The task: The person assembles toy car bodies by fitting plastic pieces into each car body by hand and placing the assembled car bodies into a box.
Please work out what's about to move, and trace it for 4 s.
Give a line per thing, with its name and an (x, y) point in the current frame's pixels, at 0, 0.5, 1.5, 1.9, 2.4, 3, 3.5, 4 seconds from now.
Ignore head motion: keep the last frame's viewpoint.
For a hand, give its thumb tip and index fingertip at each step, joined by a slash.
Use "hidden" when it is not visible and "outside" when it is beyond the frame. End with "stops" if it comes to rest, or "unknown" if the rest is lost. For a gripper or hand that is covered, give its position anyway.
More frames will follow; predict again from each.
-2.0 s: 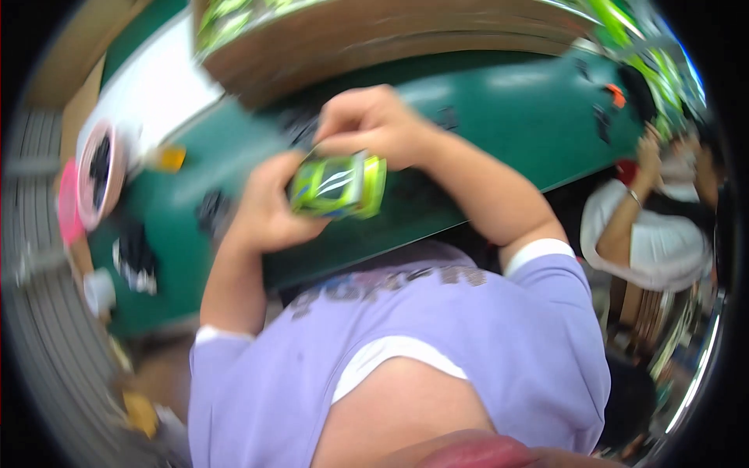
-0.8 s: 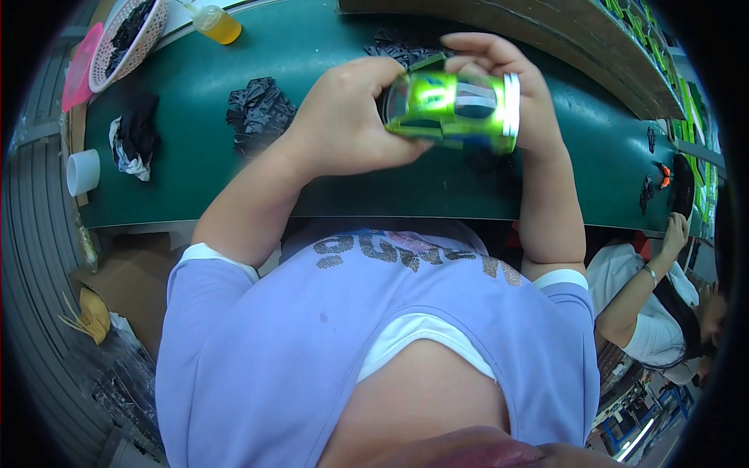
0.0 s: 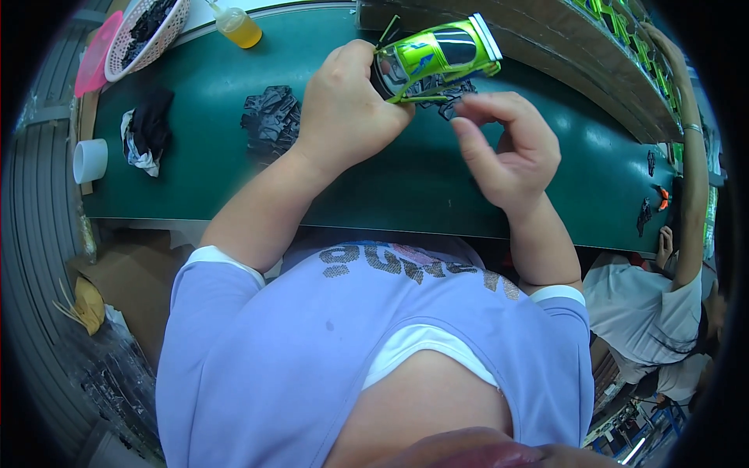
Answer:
green toy car body: (435, 61) (448, 77) (452, 102) (464, 173) (451, 178) (447, 177) (453, 183) (451, 141)
left hand: (403, 100)/(377, 75) (414, 104)/(386, 80) (402, 123)/(398, 90) (419, 170)/(439, 131) (432, 114)/(430, 119) (432, 100)/(421, 126) (441, 111)/(427, 135) (420, 79)/(417, 104)
right hand: (450, 123)/(462, 107) (433, 140)/(446, 128) (508, 122)/(516, 119) (468, 129)/(466, 110) (447, 135)/(457, 128) (465, 128)/(462, 117) (449, 140)/(452, 129) (492, 144)/(458, 106)

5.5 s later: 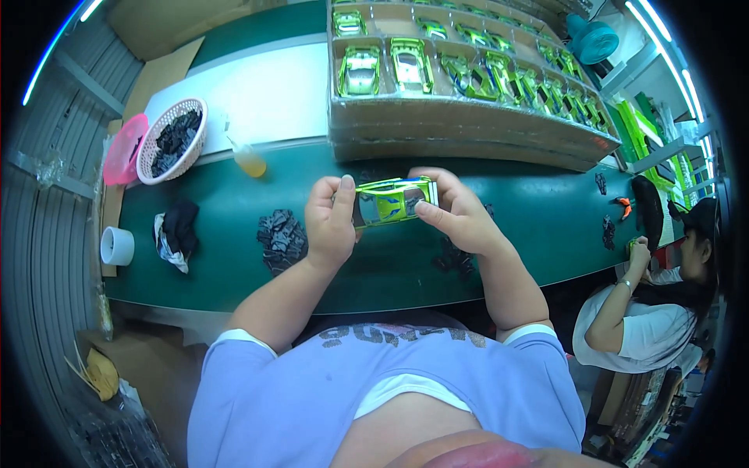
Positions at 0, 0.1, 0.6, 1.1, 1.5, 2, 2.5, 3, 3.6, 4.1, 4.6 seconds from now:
green toy car body: (392, 201) (394, 198) (412, 16) (397, 27) (397, 27) hidden hidden hidden hidden hidden hidden
green toy car body: (432, 28) (432, 28) (428, 26) (426, 25) (430, 94) (425, 256) (401, 258) (391, 260) stops
left hand: (344, 178)/(351, 189) (346, 182)/(350, 184) (380, 206)/(372, 185) (384, 214)/(381, 192) (389, 215)/(384, 196) (409, 251)/(430, 222) (379, 274)/(389, 236) (384, 264)/(380, 235) (370, 250)/(375, 232) (379, 244)/(387, 233) (367, 244)/(372, 235)
right hand: (416, 209)/(416, 171) (424, 203)/(416, 183) (414, 26)/(425, 18) (429, 29)/(441, 28) (459, 2)/(465, 14) (436, 228)/(420, 230) (463, 262)/(467, 257) (487, 204)/(494, 202) (445, 256)/(448, 245) (445, 245)/(437, 230) (404, 250)/(402, 242)

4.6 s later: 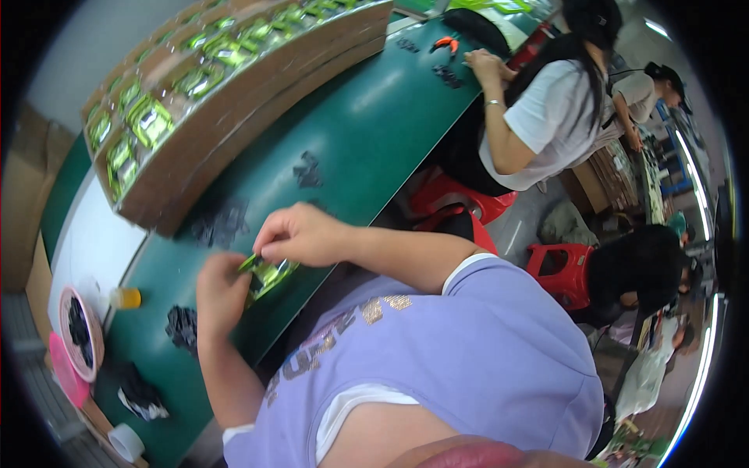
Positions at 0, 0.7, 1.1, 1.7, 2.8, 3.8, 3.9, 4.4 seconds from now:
green toy car body: (268, 273) (265, 277) (265, 268) (265, 269) (266, 264) stops
left hand: (246, 277)/(244, 266) (251, 274)/(247, 264) (255, 268)/(248, 257) (255, 267)/(249, 258) (248, 261)/(240, 256) (260, 274)/(251, 239) stops
right hand: (267, 258)/(261, 252) (270, 256)/(264, 255) (267, 248)/(264, 245) (266, 251)/(263, 250) (267, 250)/(265, 239) (276, 253)/(272, 248) (276, 256)/(273, 254) (285, 254)/(276, 260)

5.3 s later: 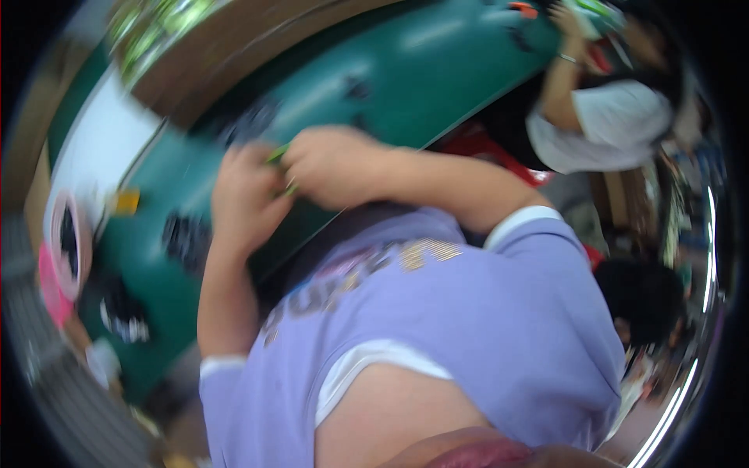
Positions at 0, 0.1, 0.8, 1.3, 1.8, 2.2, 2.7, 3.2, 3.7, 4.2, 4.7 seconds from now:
green toy car body: (284, 167) (282, 172) (278, 168) (281, 154) (279, 157) (281, 161) (296, 164) (288, 167) (299, 175) (293, 162) (255, 130)
left hand: (286, 192)/(277, 191) (286, 195)/(280, 190) (284, 190)/(281, 182) (282, 182)/(286, 162) (278, 180)/(273, 167) (259, 151)/(269, 156) (237, 135)/(255, 129) (234, 140)/(257, 134) (247, 143)/(270, 141) (242, 136)/(262, 145) (209, 132)/(240, 144)
right hand: (307, 189)/(313, 186) (301, 191)/(306, 187) (300, 185)/(303, 181) (315, 168)/(311, 165) (309, 155)/(298, 142) (281, 148)/(265, 138) (280, 136)/(272, 129) (272, 132)/(266, 126) (274, 148)/(270, 139) (264, 136)/(256, 135) (273, 146)/(255, 128)

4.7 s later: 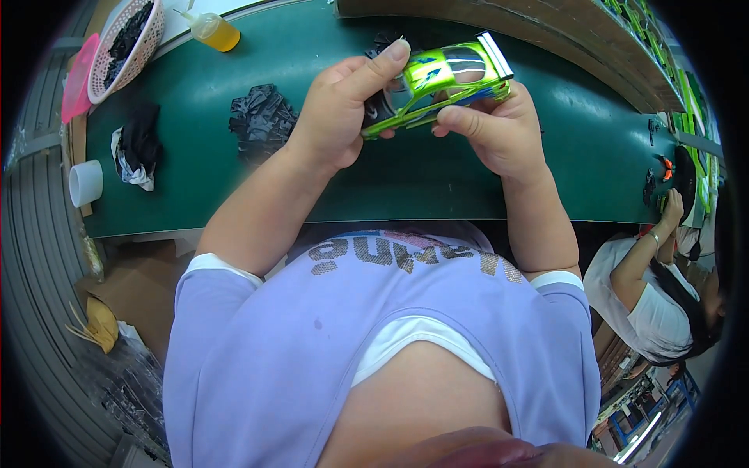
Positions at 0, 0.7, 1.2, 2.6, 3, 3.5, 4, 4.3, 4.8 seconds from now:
green toy car body: (437, 84) (436, 92) (428, 85) (414, 66) (417, 70) (421, 81) (410, 125) (428, 91) hidden
left hand: (390, 44)/(403, 79) (404, 45)/(402, 55) (395, 35)/(392, 48) (374, 27)/(373, 38) (381, 32)/(379, 45) (370, 22)/(384, 49) (399, 56)/(395, 93) (364, 33)/(376, 66) unknown
right hand: (443, 117)/(437, 82) (430, 137)/(426, 111) (424, 121)/(415, 85) (414, 121)/(430, 114) (416, 128)/(429, 121) (417, 135)/(420, 122) (421, 149)/(417, 101) (471, 121)/(474, 66) unknown

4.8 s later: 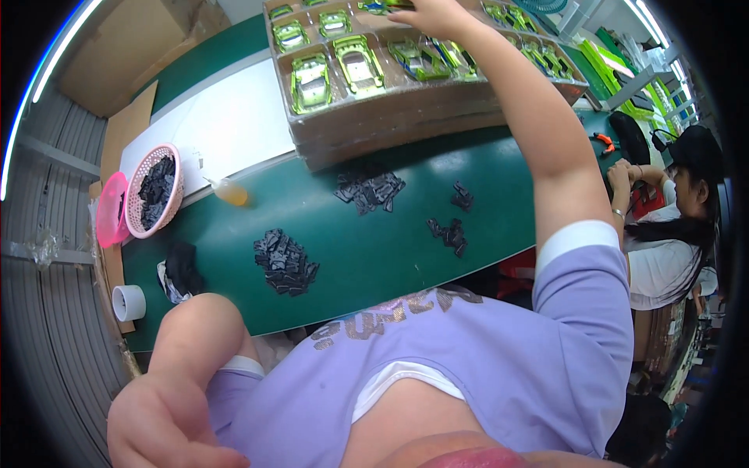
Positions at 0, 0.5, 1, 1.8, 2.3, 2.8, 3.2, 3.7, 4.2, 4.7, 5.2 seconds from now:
green toy car body: (414, 10) (414, 10) (414, 10) (414, 10) (408, 11) (427, 17) (440, 21) (428, 222) (388, 248) (392, 249) (386, 252)
small black plastic piece: hidden hidden hidden hidden hidden hidden hidden hidden (429, 214) (441, 202) (385, 240)
right hand: (390, 12)/(399, 5) (456, 47)/(460, 22) (586, 198)/(585, 176) (510, 77)/(504, 63) (420, 10)/(424, 9) (411, 16)/(418, 20) outside/(425, 2) (434, 207)/(405, 200) (429, 217)/(432, 207) (447, 205)/(438, 187) (402, 237)/(397, 227)

